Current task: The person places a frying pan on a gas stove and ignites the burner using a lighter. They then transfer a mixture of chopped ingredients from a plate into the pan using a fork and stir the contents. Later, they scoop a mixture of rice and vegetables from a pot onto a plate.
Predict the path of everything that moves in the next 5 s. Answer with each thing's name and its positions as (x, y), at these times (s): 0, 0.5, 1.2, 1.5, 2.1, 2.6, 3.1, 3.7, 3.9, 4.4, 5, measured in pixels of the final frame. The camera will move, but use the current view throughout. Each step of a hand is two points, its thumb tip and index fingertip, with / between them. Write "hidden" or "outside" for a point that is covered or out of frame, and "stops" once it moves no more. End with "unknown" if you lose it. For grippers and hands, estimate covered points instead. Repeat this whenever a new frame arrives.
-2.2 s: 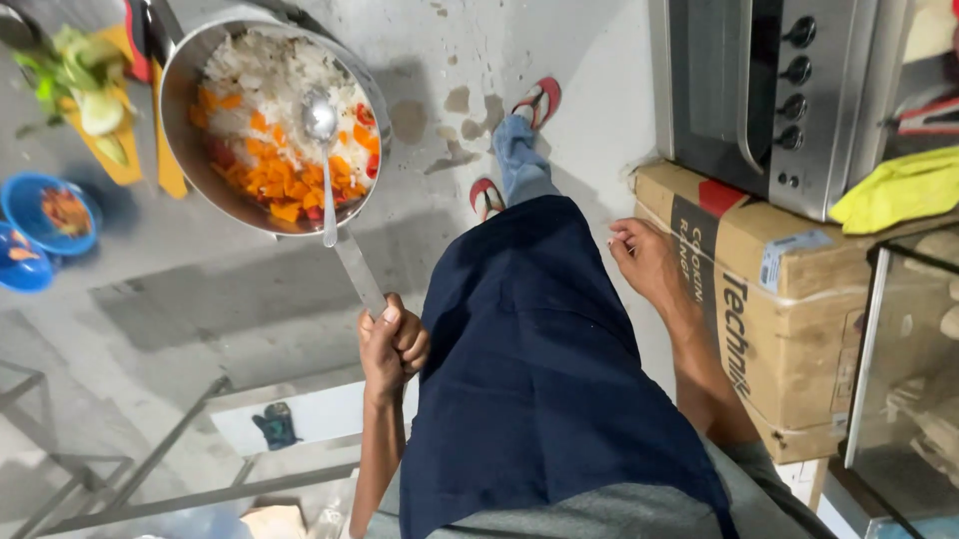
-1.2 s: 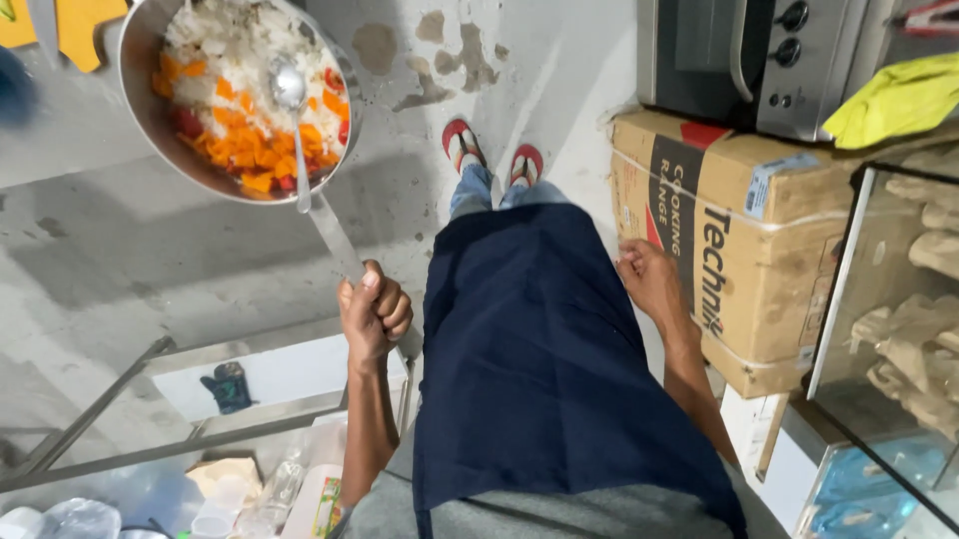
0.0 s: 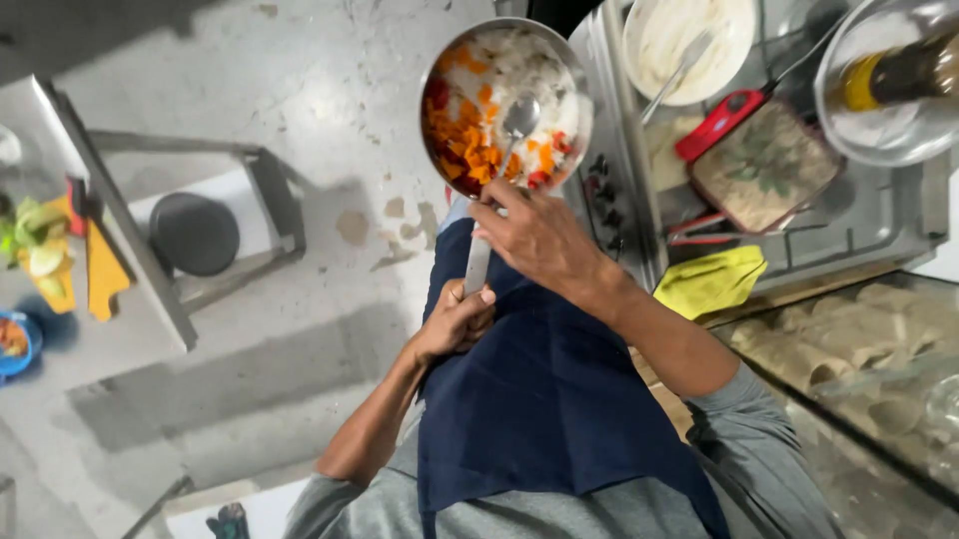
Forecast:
steel saucepan with rice and vegetables: (505, 111) outside outside outside outside outside outside outside outside outside outside
metal spoon: (511, 141) outside outside outside outside outside outside (705, 21) (730, 11) (736, 8) outside
left hand: (488, 290)/(470, 309) (496, 165)/(465, 181) (546, 138)/(515, 157) (556, 145)/(529, 163) (555, 136)/(525, 152) (549, 128)/(520, 146) (547, 121)/(524, 131) (522, 115)/(500, 129) (520, 116)/(497, 131) (527, 111)/(507, 126) (535, 126)/(507, 141)
right hand: (476, 242)/(476, 215) outside outside outside (667, 4)/outside (652, 14)/(653, 7) outside (721, 50)/(729, 43) (742, 44)/(747, 33) (755, 45)/(761, 34) outside

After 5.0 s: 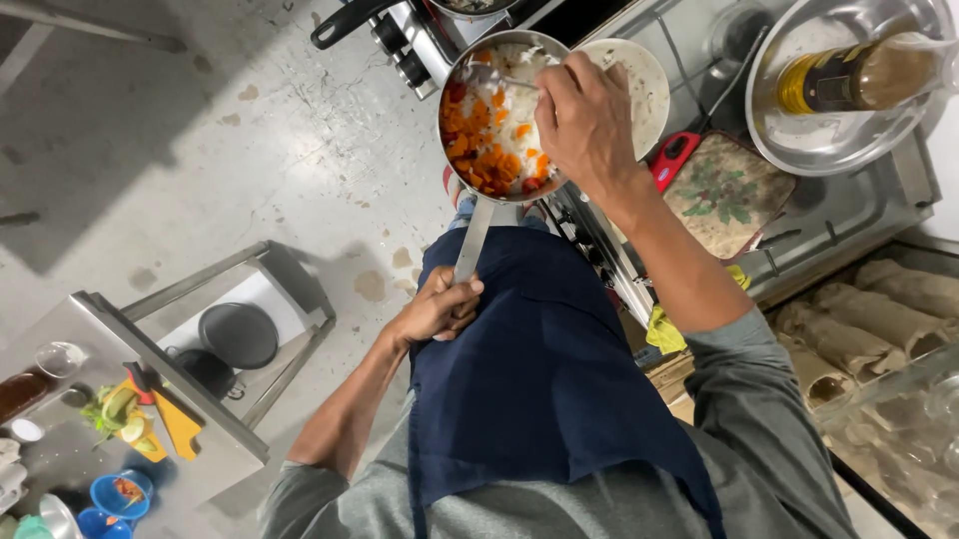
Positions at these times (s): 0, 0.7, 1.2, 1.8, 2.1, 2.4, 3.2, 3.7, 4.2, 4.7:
steel saucepan with rice and vegetables: (514, 115) (514, 113) (516, 113) (516, 115) (518, 115) (515, 114) (510, 115) (513, 111) (481, 109) (469, 111)
metal spoon: (505, 79) (504, 88) (504, 95) (519, 99) (507, 108) (506, 111) (516, 182) (525, 151) (636, 104) (644, 99)
left hand: (478, 282)/(458, 301) (478, 280)/(456, 298) (478, 280)/(459, 298) (480, 282)/(460, 299) (480, 282)/(461, 300) (480, 280)/(459, 299) (478, 276)/(453, 299) (477, 274)/(458, 292) (459, 272)/(446, 285) (450, 272)/(433, 287)
right hand: (543, 91)/(544, 91) (538, 99)/(536, 98) (533, 105)/(531, 108) (545, 105)/(543, 110) (535, 111)/(533, 113) (548, 112)/(550, 114) (542, 192)/(538, 185) (557, 156)/(552, 151) (658, 123)/(656, 119) (660, 129)/(661, 121)

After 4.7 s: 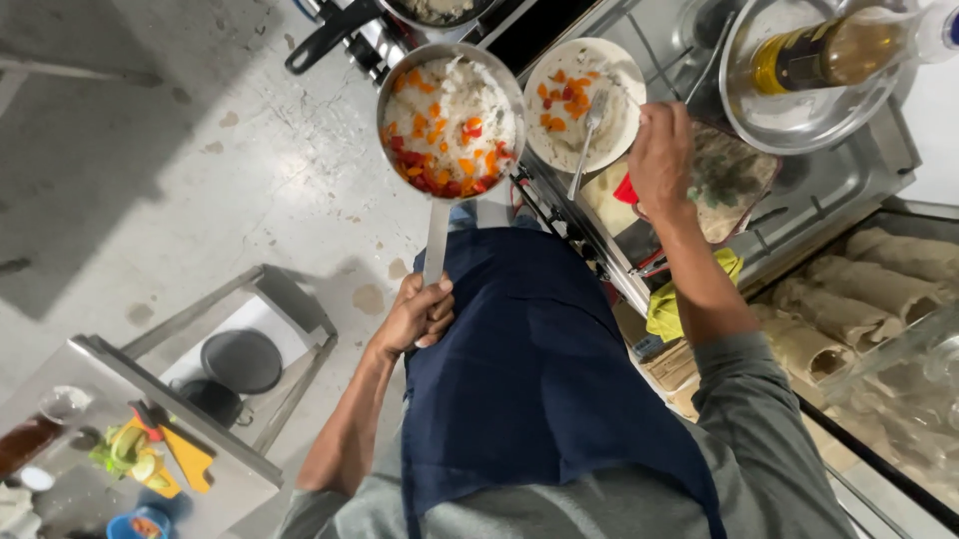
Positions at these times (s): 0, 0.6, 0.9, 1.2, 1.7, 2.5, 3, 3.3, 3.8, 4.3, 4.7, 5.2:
steel saucepan with rice and vegetables: (451, 121) (480, 129) (480, 134) (477, 133) (477, 128) (447, 116) (418, 25) outside outside outside outside outside
metal spoon: (622, 93) (505, 149) (465, 159) (474, 182) (489, 169) (607, 97) (643, 39) outside outside outside hidden hidden
left hand: (447, 282)/(432, 298) (462, 293)/(445, 312) (463, 295)/(444, 314) (462, 293)/(441, 316) (462, 286)/(441, 310) (430, 285)/(416, 301) (376, 270)/(365, 281) (292, 99)/(264, 134) outside outside outside (168, 65)/(187, 52)
right hand: (641, 121)/(641, 113) (552, 152)/(549, 144) (506, 162)/(503, 157) (505, 184)/(498, 181) (518, 169)/(514, 165) (626, 129)/(626, 116) (665, 104)/(671, 95) outside outside outside (435, 82)/(442, 85) (417, 97)/(418, 91)

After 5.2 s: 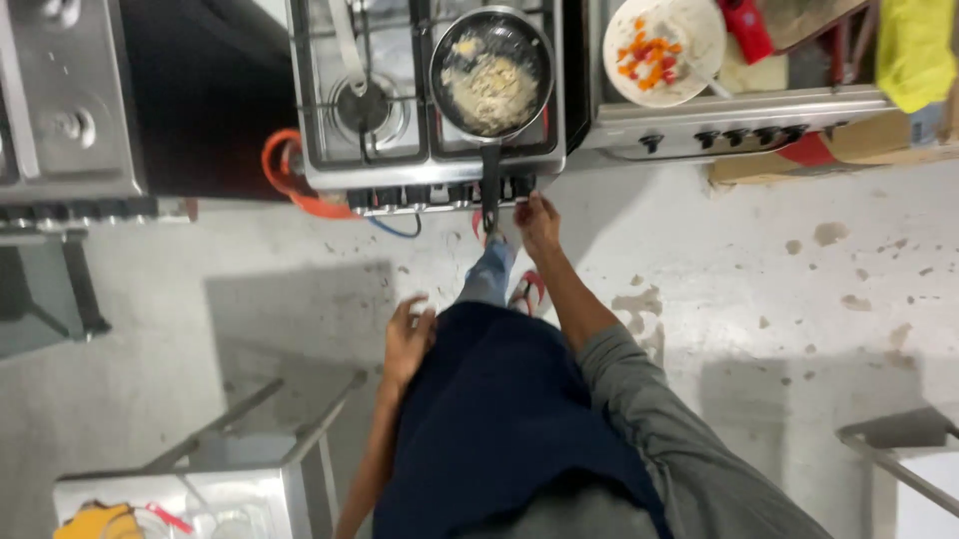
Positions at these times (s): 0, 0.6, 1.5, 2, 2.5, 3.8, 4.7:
small black frying pan: (491, 75) (498, 69) (476, 79) (518, 61) (520, 65) (510, 70) (512, 79)
left hand: (432, 312)/(429, 298) (420, 284)/(421, 277) (372, 236)/(378, 233) (388, 239)/(394, 234) (400, 245)/(404, 239) (446, 188)/(449, 181) (558, 196)/(560, 185)
right hand: (534, 193)/(529, 191) (501, 166)/(490, 173) (514, 170)/(504, 182) (539, 187)/(536, 196) (526, 197)/(511, 198) (483, 209)/(488, 206) (684, 197)/(697, 187)

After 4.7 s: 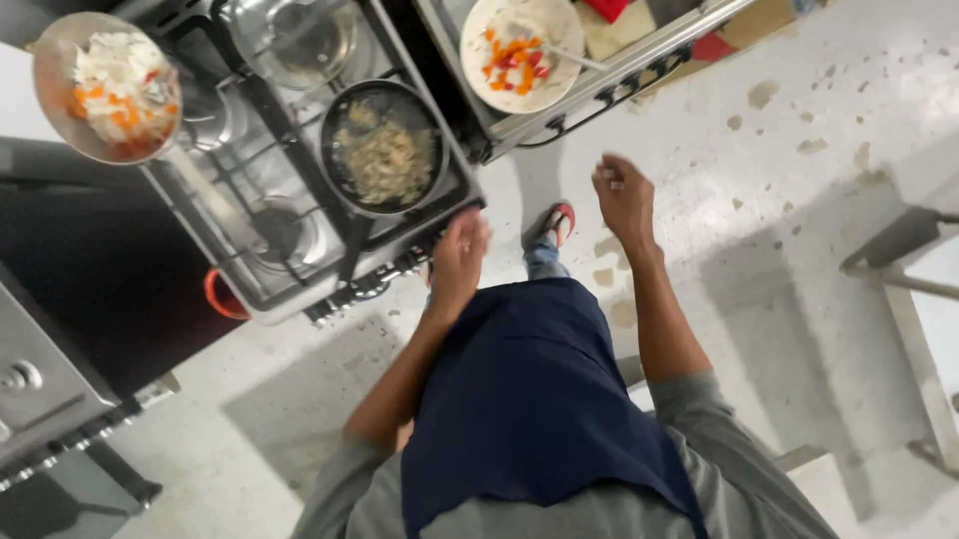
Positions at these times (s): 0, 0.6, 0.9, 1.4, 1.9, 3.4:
white round plate: (521, 49) (519, 44) (646, 60) outside hidden hidden
metal fork: (560, 54) (557, 54) (682, 79) outside hidden hidden
left hand: (483, 230)/(480, 215) (508, 106)/(486, 89) (596, 130)/(581, 108) outside unknown
right hand: (598, 173)/(605, 157) (721, 211)/(723, 193) (780, 198)/(772, 190) (873, 100)/(824, 70) unknown

